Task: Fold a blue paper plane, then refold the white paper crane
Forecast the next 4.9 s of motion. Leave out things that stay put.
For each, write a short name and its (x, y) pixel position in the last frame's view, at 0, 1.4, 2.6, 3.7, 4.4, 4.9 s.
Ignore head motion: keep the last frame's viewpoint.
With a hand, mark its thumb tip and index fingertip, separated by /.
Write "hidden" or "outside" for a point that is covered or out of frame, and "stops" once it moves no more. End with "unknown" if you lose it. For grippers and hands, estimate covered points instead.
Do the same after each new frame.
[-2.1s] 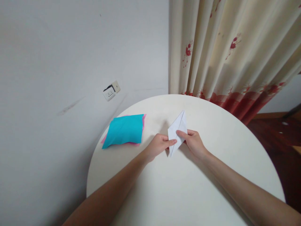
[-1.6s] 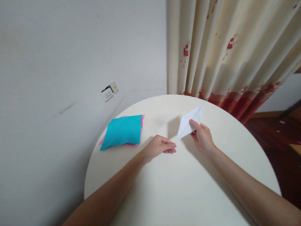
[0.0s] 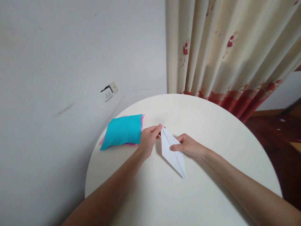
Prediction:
white origami paper crane: (173, 151) (173, 137) (171, 133) (169, 132) (169, 131) (171, 129)
left hand: (163, 125)/(166, 130) (171, 132)/(170, 136) (168, 131)/(168, 127) (170, 133)/(168, 130) (170, 135)/(166, 127) (166, 129)/(167, 121)
right hand: (171, 149)/(170, 151) (172, 135)/(170, 135) (183, 130)/(177, 121) (171, 137)/(173, 132) (173, 134)/(173, 128) (181, 128)/(176, 122)

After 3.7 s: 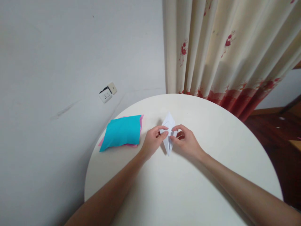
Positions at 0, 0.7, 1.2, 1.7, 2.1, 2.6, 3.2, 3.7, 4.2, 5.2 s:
white origami paper crane: (168, 132) (168, 131) (170, 129) (171, 128) (173, 128) (174, 128) (172, 131) (170, 132) (168, 134) (168, 135)
left hand: (169, 133)/(168, 130) (169, 135)/(165, 128) (165, 130)/(166, 121) (164, 130)/(165, 118) (167, 136)/(167, 119) (169, 137)/(167, 120) (166, 134)/(167, 124) (163, 128)/(161, 135) (161, 126)/(160, 135) (165, 131)/(166, 130)
right hand: (170, 137)/(172, 132) (172, 134)/(172, 128) (180, 128)/(175, 122) (183, 131)/(177, 120) (183, 127)/(179, 120) (184, 123)/(180, 121) (181, 128)/(179, 124) (179, 126)/(177, 128) (182, 125)/(173, 129) (173, 138)/(169, 135)

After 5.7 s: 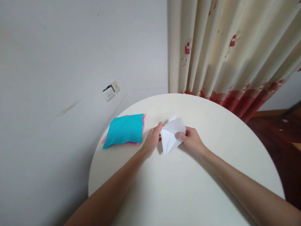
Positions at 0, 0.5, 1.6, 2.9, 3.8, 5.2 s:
white origami paper crane: (172, 134) (169, 128) (172, 144) (171, 143) stops
right hand: (177, 132)/(176, 134) (181, 126)/(177, 133) (176, 131)/(175, 142) (168, 143)/(171, 147) (170, 138)/(173, 147) (170, 143)/(174, 147)

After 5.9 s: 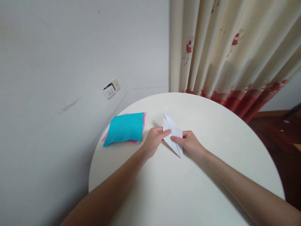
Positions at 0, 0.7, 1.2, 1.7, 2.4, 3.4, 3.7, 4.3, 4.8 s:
white origami paper crane: (173, 134) (165, 123) (171, 131) (172, 132) (172, 132) (169, 132) (169, 133) (175, 134) (173, 133)
left hand: (173, 131)/(175, 130) (163, 123)/(164, 121) (171, 128)/(172, 126) (173, 131)/(173, 128) (173, 131)/(172, 129) (171, 130)/(168, 126) (170, 129)/(164, 123) (170, 127)/(172, 133) (171, 128)/(172, 130)
right hand: (171, 137)/(171, 140) (168, 140)/(168, 145) (176, 129)/(176, 132) (174, 131)/(178, 136) (175, 132)/(178, 135) (177, 128)/(175, 133) (177, 130)/(175, 134) (173, 133)/(173, 134) (178, 127)/(176, 130)

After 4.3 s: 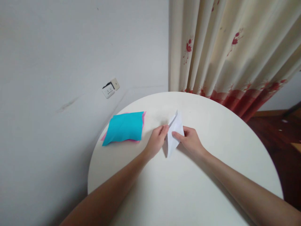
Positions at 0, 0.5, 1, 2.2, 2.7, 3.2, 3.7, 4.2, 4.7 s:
white origami paper crane: (174, 133) (172, 132) (171, 130) (170, 131) (172, 136) (178, 146) (171, 137) (169, 149) (170, 149)
left hand: (170, 126)/(172, 133) (171, 127)/(172, 130) (169, 126)/(171, 128) (173, 131)/(170, 127) (173, 131)/(175, 133) (179, 141)/(179, 142) (173, 130)/(174, 133) (168, 125)/(169, 130) (168, 125)/(170, 128)
right hand: (173, 132)/(173, 134) (178, 126)/(176, 129) (179, 127)/(174, 130) (177, 128)/(175, 128) (176, 128)/(177, 133) (181, 125)/(181, 127) (175, 130)/(176, 135) (170, 138)/(174, 144) (171, 139)/(175, 144)

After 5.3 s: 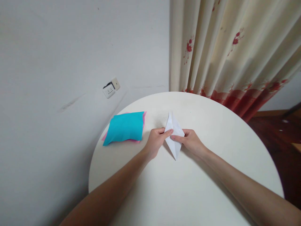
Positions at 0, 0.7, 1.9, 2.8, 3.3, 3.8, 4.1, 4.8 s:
white origami paper crane: (174, 136) (171, 144) (172, 145) (174, 130) (176, 130) (175, 131) (175, 132) (173, 134)
left hand: (174, 130)/(175, 133) (156, 116)/(159, 118) (167, 124)/(168, 127) (167, 129)/(172, 124) (171, 133)/(173, 122) (171, 127)/(172, 130) (171, 128)/(170, 122) (171, 127)/(173, 129)
right hand: (172, 137)/(171, 135) (170, 146)/(170, 146) (170, 148)/(171, 148) (184, 126)/(179, 125) (186, 127)/(180, 122) (181, 127)/(180, 129) (180, 127)/(182, 121) (178, 129)/(180, 120)

